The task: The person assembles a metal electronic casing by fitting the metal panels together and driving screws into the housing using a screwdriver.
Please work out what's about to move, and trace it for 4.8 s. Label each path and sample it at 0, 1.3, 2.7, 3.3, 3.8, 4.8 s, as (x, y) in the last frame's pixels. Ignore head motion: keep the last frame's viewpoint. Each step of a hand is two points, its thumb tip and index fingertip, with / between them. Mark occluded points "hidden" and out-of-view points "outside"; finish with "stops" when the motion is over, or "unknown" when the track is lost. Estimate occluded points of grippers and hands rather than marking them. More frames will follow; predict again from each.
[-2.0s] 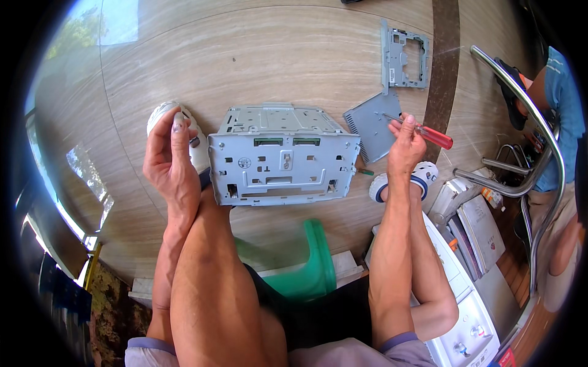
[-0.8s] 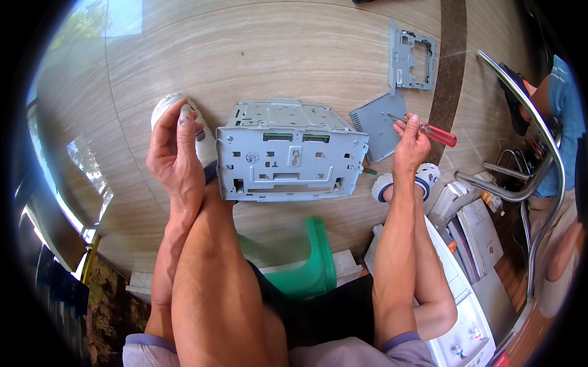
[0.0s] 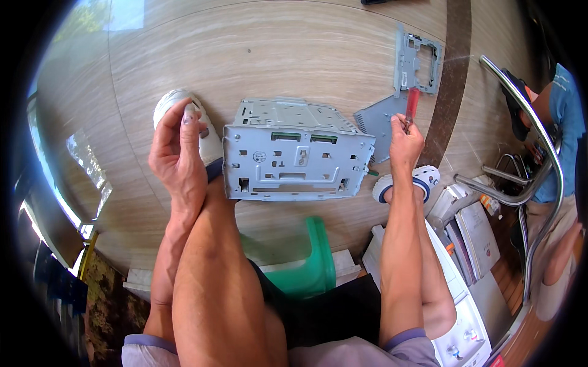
red-handled screwdriver: (410, 112) (456, 160) hidden outside outside outside
left hand: (191, 118)/(187, 100) (100, 139)/(99, 115) unknown
right hand: (396, 117)/(398, 116) (448, 150)/(443, 149) unknown

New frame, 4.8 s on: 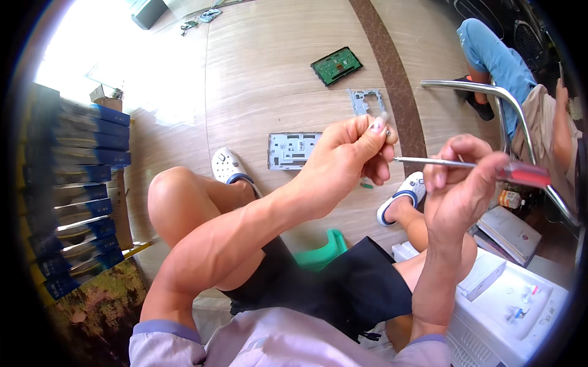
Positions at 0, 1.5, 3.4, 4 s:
red-handled screwdriver: (487, 168) (464, 183) (447, 192) (455, 180)
left hand: (380, 123)/(388, 145) (372, 132)/(370, 147) (366, 127)/(372, 152) (370, 132)/(380, 157)
right hand: (505, 168)/(457, 147) (436, 167)/(416, 152) (396, 157)/(385, 139) (396, 148)/(388, 137)

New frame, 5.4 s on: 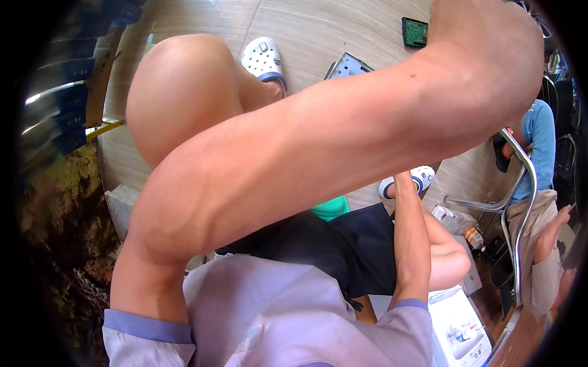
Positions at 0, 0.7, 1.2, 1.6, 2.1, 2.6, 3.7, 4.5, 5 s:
left hand: (519, 50)/(502, 62) (505, 78)/(496, 66) (489, 98)/(475, 95) (453, 151)/(450, 139) (453, 147)/(451, 142) (465, 149)/(454, 147) (466, 144)/(455, 143) (470, 142)/(459, 142) (468, 137)/(457, 138)
right hand: (390, 120)/(390, 124) (388, 118)/(389, 114) (389, 116)/(388, 113) (389, 112)/(391, 118) (402, 124)/(403, 121) (408, 124)/(410, 126) (405, 125)/(410, 124) (402, 124)/(406, 127) (404, 123)/(405, 124)

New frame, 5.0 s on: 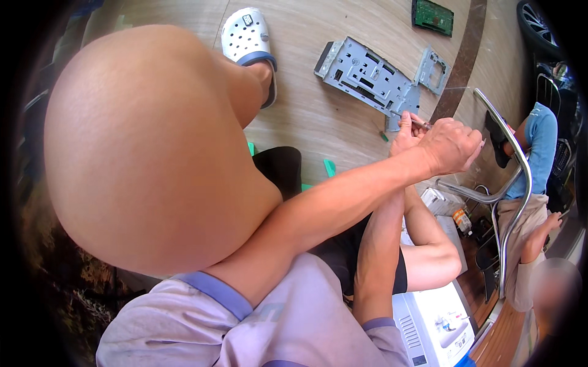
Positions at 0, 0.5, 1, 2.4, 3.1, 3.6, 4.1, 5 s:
right hand: (408, 112)/(407, 113) (406, 113)/(407, 109) (396, 109)/(400, 112) stops

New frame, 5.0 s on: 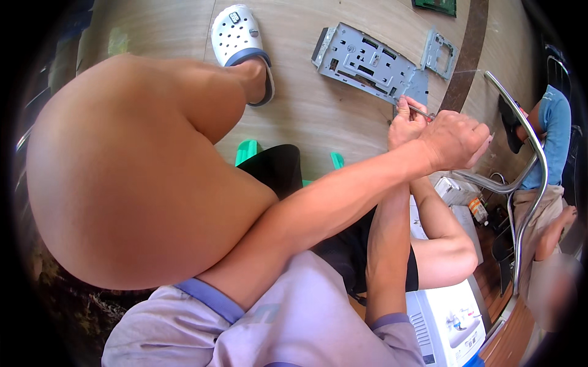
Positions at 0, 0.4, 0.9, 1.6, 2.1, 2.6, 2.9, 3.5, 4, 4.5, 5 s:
red-handled screwdriver: (430, 117) (429, 116) (427, 119) (456, 180) (467, 178) (448, 174) (427, 142) (420, 110) (420, 94) (446, 119) (485, 150)
right hand: (402, 98)/(405, 98) (399, 96)/(401, 97) (402, 97)/(404, 97) (445, 167)/(444, 156) (455, 190)/(469, 207) (440, 157)/(438, 156) (419, 126)/(417, 124) (415, 99)/(414, 102) (415, 88)/(417, 92) (446, 113)/(441, 115) (481, 148)/(473, 148)

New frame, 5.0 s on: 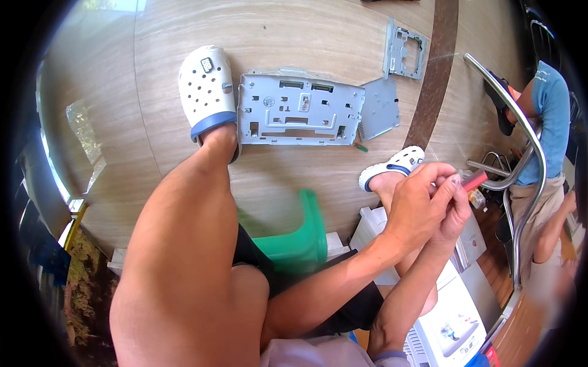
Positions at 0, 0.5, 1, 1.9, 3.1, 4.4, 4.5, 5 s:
red-handled screwdriver: (467, 185) (468, 167) (433, 152) (449, 177) (437, 167) (380, 136) stops
left hand: (452, 180)/(450, 175) (446, 161)/(449, 152) (402, 128)/(408, 133) (360, 112)/(369, 110) (349, 103)/(361, 106) (325, 98)/(334, 88) stops
right hand: (461, 183)/(452, 184) (463, 159)/(455, 166) (420, 131)/(415, 143) (493, 201)/(461, 161) (455, 156)/(438, 148) (370, 124)/(373, 119) (367, 125)/(371, 119) (368, 120)/(370, 114)

